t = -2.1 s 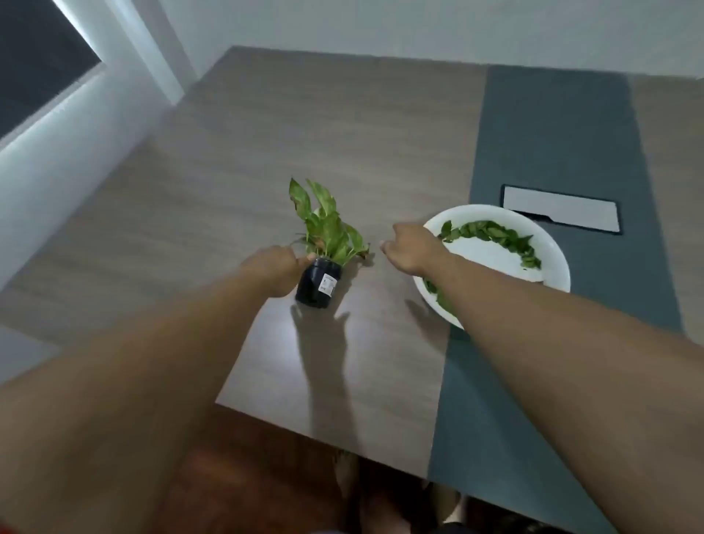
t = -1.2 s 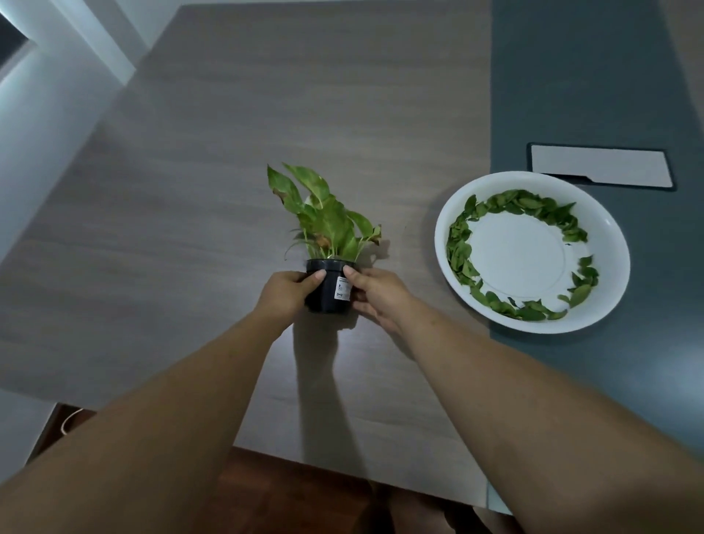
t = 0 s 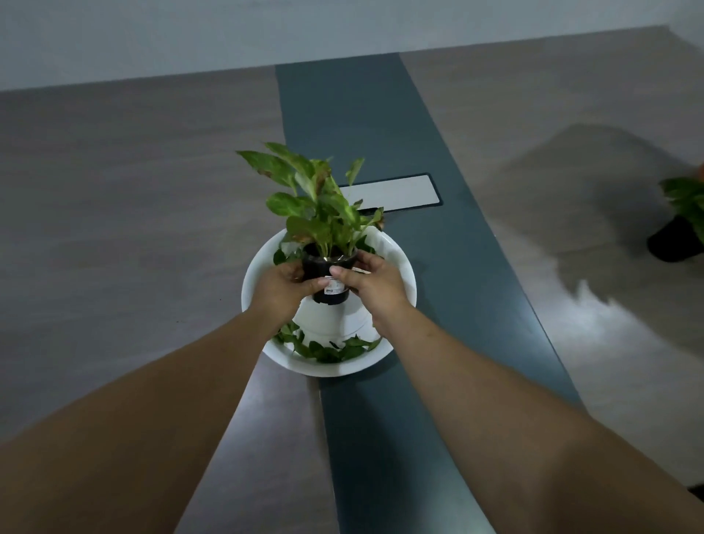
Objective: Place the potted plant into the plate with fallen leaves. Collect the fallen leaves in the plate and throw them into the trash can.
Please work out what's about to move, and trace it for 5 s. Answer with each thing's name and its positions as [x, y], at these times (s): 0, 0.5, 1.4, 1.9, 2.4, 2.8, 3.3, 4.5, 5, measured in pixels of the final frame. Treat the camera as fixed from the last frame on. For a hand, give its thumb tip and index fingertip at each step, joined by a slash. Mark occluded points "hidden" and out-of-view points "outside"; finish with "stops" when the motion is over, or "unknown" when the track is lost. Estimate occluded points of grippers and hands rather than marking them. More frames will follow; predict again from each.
potted plant with brown-edged leaves: [328, 249] [326, 261] [330, 274] stops
bunch of green fallen leaves: [286, 329] [284, 320] [280, 305] [310, 348] [312, 345] [302, 327] [339, 331] outside outside
bunch of green fallen leaves: hidden hidden hidden [347, 345] [356, 336] [366, 321] [395, 319] outside outside
left hand: [329, 281]/[324, 265] [328, 300]/[321, 284] [305, 322]/[284, 295] [310, 348]/[297, 322] [297, 341]/[300, 340] [308, 334]/[298, 319] [339, 339]/[332, 327] outside outside
right hand: [328, 271]/[338, 259] [331, 301]/[348, 268] [362, 309]/[378, 283] [346, 351]/[358, 318] [374, 333]/[358, 333] [366, 326]/[363, 322] [392, 322]/[393, 315] outside outside

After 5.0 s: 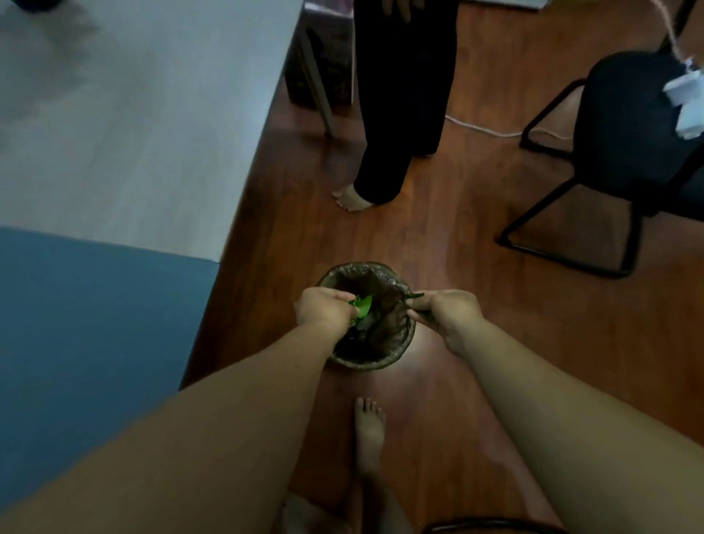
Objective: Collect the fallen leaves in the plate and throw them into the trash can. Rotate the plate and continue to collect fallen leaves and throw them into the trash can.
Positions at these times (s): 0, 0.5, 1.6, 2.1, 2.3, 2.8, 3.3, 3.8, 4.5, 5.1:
bunch of green fallen leaves: [361, 306] [358, 317] [384, 339] [384, 339] [384, 339] hidden hidden hidden hidden hidden
bunch of green fallen leaves: [416, 301] [394, 310] [402, 341] [402, 341] [402, 341] hidden hidden hidden hidden hidden
left hand: [360, 311]/[357, 297] [355, 320]/[354, 313] [324, 324]/[320, 319] [362, 313]/[360, 323] unknown
right hand: [408, 307]/[410, 301] [395, 311]/[394, 309] [419, 320]/[422, 314] [450, 333]/[456, 325] [449, 315]/[455, 297] [241, 212]/[272, 158] outside outside outside outside

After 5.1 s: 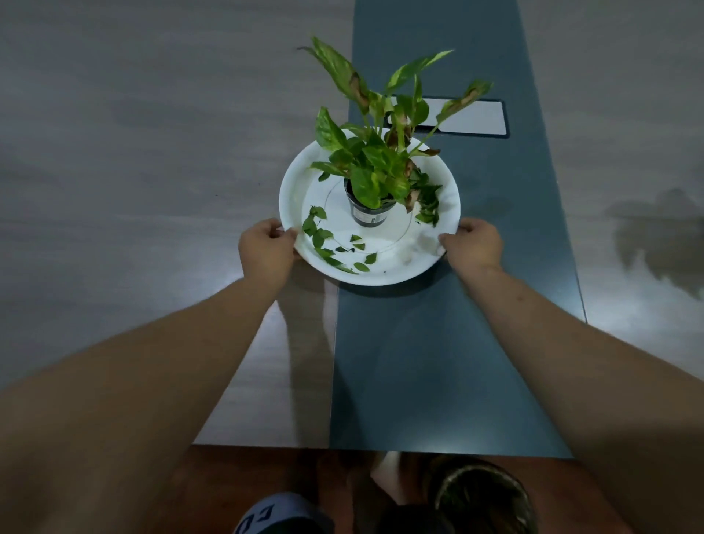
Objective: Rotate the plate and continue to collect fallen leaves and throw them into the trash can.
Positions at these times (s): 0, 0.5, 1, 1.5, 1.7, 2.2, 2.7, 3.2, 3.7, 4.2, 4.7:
bunch of green fallen leaves: [327, 244] [327, 244] [344, 259] [351, 252] [351, 258] [349, 253] [351, 257] [353, 252] [354, 257] [405, 271] [593, 445]
bunch of green fallen leaves: [427, 205] [427, 205] [421, 211] [412, 240] [412, 239] [411, 239] [406, 248] [410, 243] [423, 255] [492, 298] outside
left hand: [294, 231]/[291, 225] [298, 209]/[285, 187] [353, 232]/[333, 199] [352, 264]/[342, 240] [333, 258]/[346, 245] [340, 257]/[343, 241] [341, 265]/[351, 262] [339, 265]/[347, 261] [354, 254]/[355, 248] [405, 269]/[406, 261] [602, 454]/[601, 434]
right hand: [443, 240]/[441, 233] [446, 246]/[453, 220] [409, 240]/[411, 189] [418, 249]/[410, 234] [422, 247]/[409, 240] [418, 245]/[405, 238] [407, 261]/[402, 244] [420, 246]/[405, 248] [425, 256]/[419, 244] [481, 299]/[494, 290] outside

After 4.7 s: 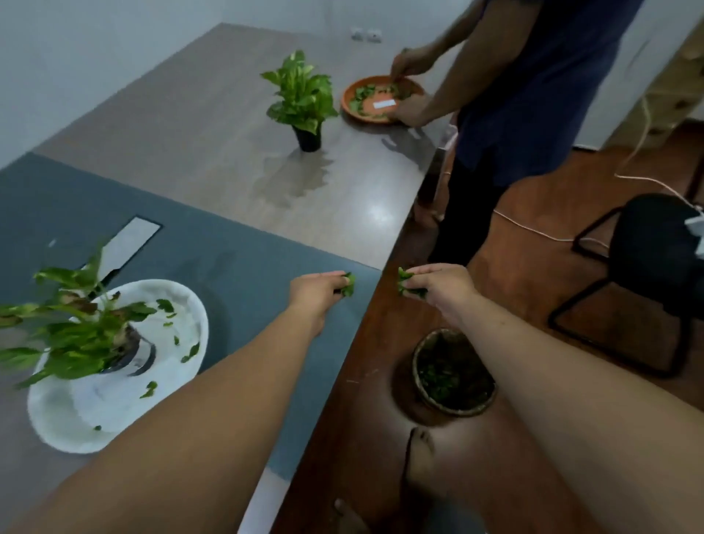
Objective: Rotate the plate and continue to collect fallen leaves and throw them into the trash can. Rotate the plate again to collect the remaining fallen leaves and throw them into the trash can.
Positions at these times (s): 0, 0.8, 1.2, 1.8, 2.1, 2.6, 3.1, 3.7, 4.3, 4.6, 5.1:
white round plate: [119, 366] [119, 366] [119, 366] [119, 366] [119, 366] [119, 366] [119, 366] [128, 354] [134, 359] [130, 360] [126, 359]
bunch of green fallen leaves: [348, 284] [464, 339] [452, 363] [450, 370] [450, 370] hidden hidden hidden hidden hidden hidden
bunch of green fallen leaves: [407, 282] [502, 349] [479, 368] [462, 373] [462, 373] hidden hidden hidden hidden hidden hidden
left hand: [347, 283]/[344, 277] [467, 333]/[468, 329] [455, 356]/[455, 355] [456, 348]/[460, 347] [459, 324]/[466, 322] [359, 280]/[364, 285] [183, 358]/[196, 367] [137, 425]/[148, 427] [120, 440]/[111, 442] [149, 430]/[133, 440] [125, 437]/[109, 447]
right hand: [403, 287]/[406, 278] [502, 351]/[506, 346] [480, 368]/[485, 363] [486, 365]/[484, 360] [499, 346]/[497, 346] [430, 288]/[426, 283] [253, 291]/[248, 292] [199, 298]/[191, 301] [207, 324]/[213, 326] [206, 310]/[205, 309] [202, 314]/[201, 315]

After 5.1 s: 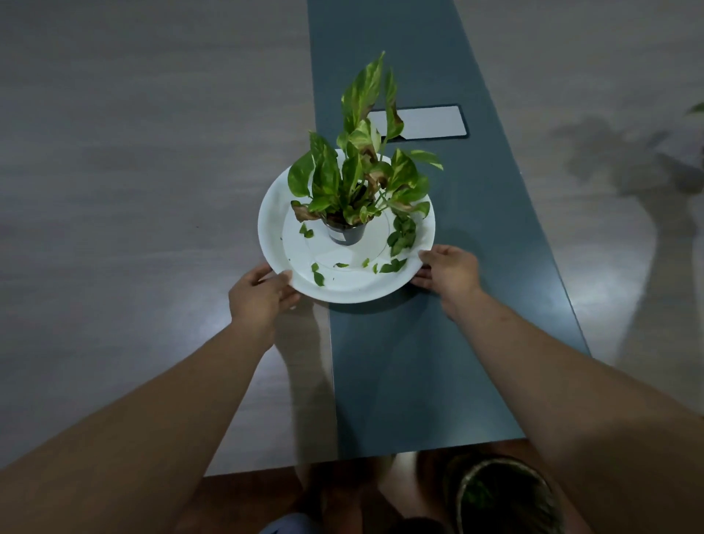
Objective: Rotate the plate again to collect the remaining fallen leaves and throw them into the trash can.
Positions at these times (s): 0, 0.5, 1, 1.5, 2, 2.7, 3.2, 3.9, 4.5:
small bunch of green leaf scraps: [306, 231] [306, 231] [313, 240] [319, 248] [359, 273] [356, 275] [339, 268] [404, 277] outside
bunch of green fallen leaves: [401, 237] [401, 237] [396, 251] [385, 268] [380, 270] [377, 271] [378, 263] [483, 287] outside
left hand: [290, 276]/[276, 267] [272, 244]/[264, 236] [319, 239]/[315, 213] [335, 272]/[317, 271] [367, 284]/[357, 262] [355, 281]/[352, 267] [330, 271]/[329, 272] [400, 279]/[399, 272] outside/[702, 533]
right hand: [423, 253]/[421, 253] [435, 255]/[448, 244] [403, 232]/[397, 212] [401, 262]/[402, 259] [384, 279]/[377, 255] [374, 282]/[371, 265] [384, 265]/[379, 260] [477, 289]/[487, 276] outside

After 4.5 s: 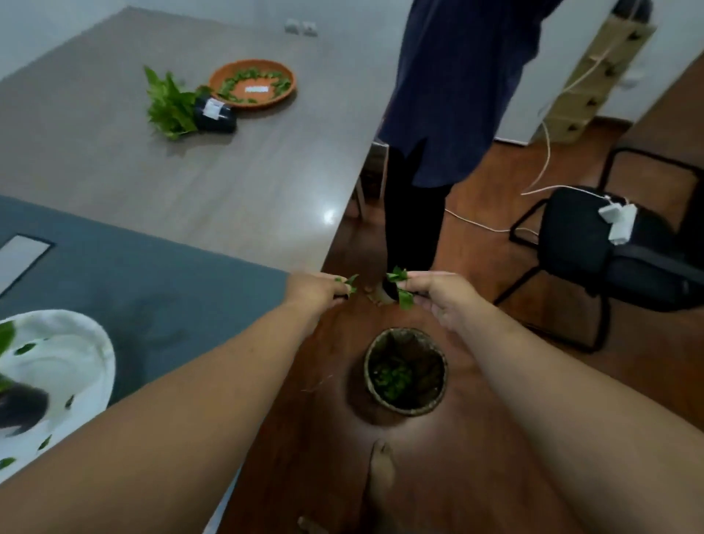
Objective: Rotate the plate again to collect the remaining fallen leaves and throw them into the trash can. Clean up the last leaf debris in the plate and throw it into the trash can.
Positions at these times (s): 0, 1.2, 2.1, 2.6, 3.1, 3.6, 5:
white round plate: [44, 380] [44, 380] [44, 380] [44, 380] [44, 380] [34, 402] [23, 406]
small bunch of green leaf scraps: [350, 284] [409, 371] hidden hidden hidden hidden hidden
bunch of green fallen leaves: [400, 285] [417, 362] hidden hidden hidden hidden hidden
tiny green leaf scraps: [68, 403] [68, 403] [68, 403] [68, 403] [68, 403] [68, 403] [46, 431]
left hand: [351, 292]/[347, 286] [408, 354]/[405, 355] [373, 257]/[375, 278] [134, 321]/[145, 330] [7, 502]/[33, 515] [12, 496]/[8, 511] outside
right hand: [399, 290]/[399, 280] [431, 362]/[430, 364] [425, 278]/[424, 280] [220, 281]/[228, 276] [106, 346]/[110, 345] [118, 349]/[115, 348] [59, 426]/[56, 425]

